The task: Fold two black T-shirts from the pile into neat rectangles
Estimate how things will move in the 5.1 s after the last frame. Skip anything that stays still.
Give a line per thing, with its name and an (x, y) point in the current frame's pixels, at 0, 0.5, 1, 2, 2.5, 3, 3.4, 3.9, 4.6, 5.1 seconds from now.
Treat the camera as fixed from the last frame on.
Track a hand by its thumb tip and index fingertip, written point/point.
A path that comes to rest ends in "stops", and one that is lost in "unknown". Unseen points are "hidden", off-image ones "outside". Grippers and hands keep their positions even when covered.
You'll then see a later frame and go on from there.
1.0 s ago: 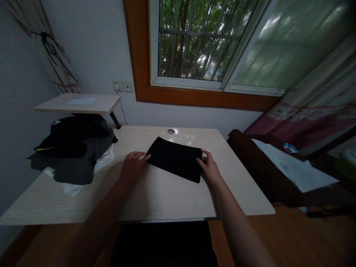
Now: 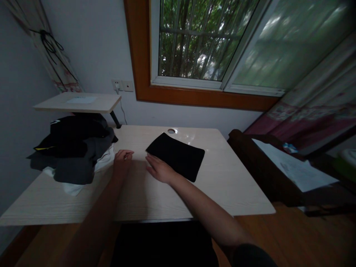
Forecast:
plain black folded T-shirt: (177, 156) (195, 150) (206, 152) (213, 149) (222, 149) (222, 149) (222, 149) (221, 152) stops
left hand: (130, 154)/(133, 153) (131, 154)/(134, 154) (133, 155)/(136, 155) (135, 156)/(137, 156) stops
right hand: (147, 169)/(146, 157) (166, 144)/(167, 138) (173, 148)/(173, 142) (195, 148)/(194, 142) (206, 148)/(205, 141) (212, 159)/(212, 152) (213, 165)/(216, 162) (208, 166)/(209, 161) (204, 145)/(215, 143) (211, 145)/(217, 147)

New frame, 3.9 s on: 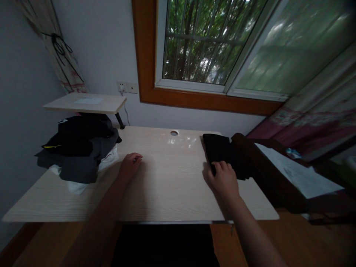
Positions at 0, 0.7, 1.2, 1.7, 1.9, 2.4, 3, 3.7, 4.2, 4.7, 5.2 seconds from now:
black T-shirt with white and yellow print: (78, 135) (78, 135) (78, 135) (78, 135) (78, 135) (78, 135) (77, 133) (82, 132) (124, 145) (161, 157) (162, 159)
left hand: (140, 158)/(142, 158) (140, 158)/(142, 158) (140, 158)/(142, 158) (140, 159)/(143, 158) (140, 159)/(142, 159) (140, 159)/(142, 159) (104, 144)/(102, 137) (82, 138)/(70, 131) unknown
right hand: (211, 170)/(212, 164) (207, 148)/(218, 147) (214, 149)/(220, 150) unknown

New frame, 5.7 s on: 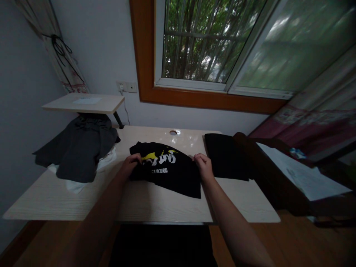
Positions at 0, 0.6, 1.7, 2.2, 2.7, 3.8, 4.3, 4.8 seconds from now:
black T-shirt with white and yellow print: (166, 168) (161, 173) (166, 167) (160, 166) (161, 163) (159, 168) (164, 165) (160, 163)
left hand: (138, 163)/(139, 164) (140, 164)/(137, 172) unknown
right hand: (195, 156)/(194, 162) (155, 157)/(155, 145) (201, 161)/(198, 154) (169, 181)/(166, 173) (172, 178)/(169, 172) (199, 147)/(199, 147) (204, 141)/(204, 140) (210, 145)/(210, 143)

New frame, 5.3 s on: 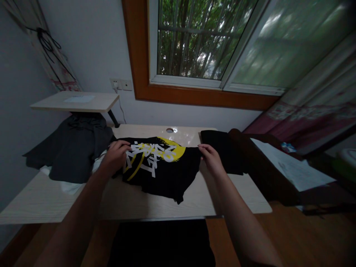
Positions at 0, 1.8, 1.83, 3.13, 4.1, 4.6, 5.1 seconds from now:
black T-shirt with white and yellow print: (160, 165) (168, 153) (168, 152) (157, 156) (162, 172) (150, 180) (152, 180)
left hand: (129, 155)/(133, 152) (129, 145)/(132, 140) (129, 145)/(132, 140) (121, 152)/(125, 144) (147, 169)/(153, 164) (120, 182)/(123, 185) (126, 179)/(129, 180)
right hand: (200, 148)/(199, 146) (216, 138)/(206, 136) (216, 137)/(207, 133) (200, 152)/(194, 150) (180, 167)/(177, 157) (171, 164)/(167, 162) (211, 145)/(210, 145)

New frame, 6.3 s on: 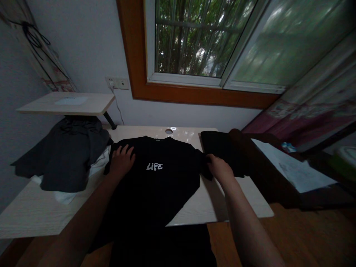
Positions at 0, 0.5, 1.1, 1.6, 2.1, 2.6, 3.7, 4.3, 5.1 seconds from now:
left hand: (134, 155)/(133, 148) (139, 156)/(140, 151) (144, 148)/(140, 141) (147, 148)/(148, 141) (151, 146)/(151, 138) (146, 145)/(143, 135) (143, 145)/(139, 137) (140, 143)/(138, 137) (132, 167)/(134, 160)
right hand: (210, 164)/(207, 157) (176, 164)/(174, 156) (170, 153)/(172, 145) (171, 148)/(169, 142) (161, 146)/(161, 139) (169, 146)/(169, 138) (199, 151)/(198, 147) (196, 162)/(199, 155) (185, 166)/(182, 162)

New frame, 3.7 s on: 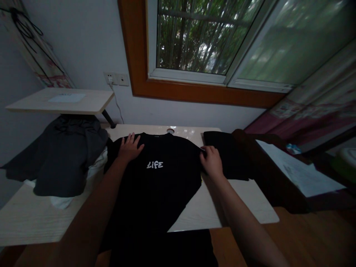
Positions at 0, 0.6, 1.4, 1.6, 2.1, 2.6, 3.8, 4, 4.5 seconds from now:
black T-shirt with white and yellow print: (151, 185) (150, 185) (150, 185) (150, 184) (149, 176) (147, 172) (147, 174) (145, 172) (148, 171)
left hand: (143, 145)/(139, 137) (140, 143)/(138, 137) (132, 169)/(134, 161) (135, 163)/(137, 154) (140, 149)/(140, 142) (140, 144)/(140, 137) (123, 169)/(125, 161) (126, 162)/(126, 154) (132, 159)/(129, 156)
right hand: (202, 153)/(201, 148) (198, 163)/(201, 157) (187, 168)/(184, 163) (189, 166)/(184, 160) (189, 155)/(186, 149) (187, 147)/(184, 142) (192, 159)/(189, 153) (191, 156)/(189, 150) (191, 150)/(189, 144)

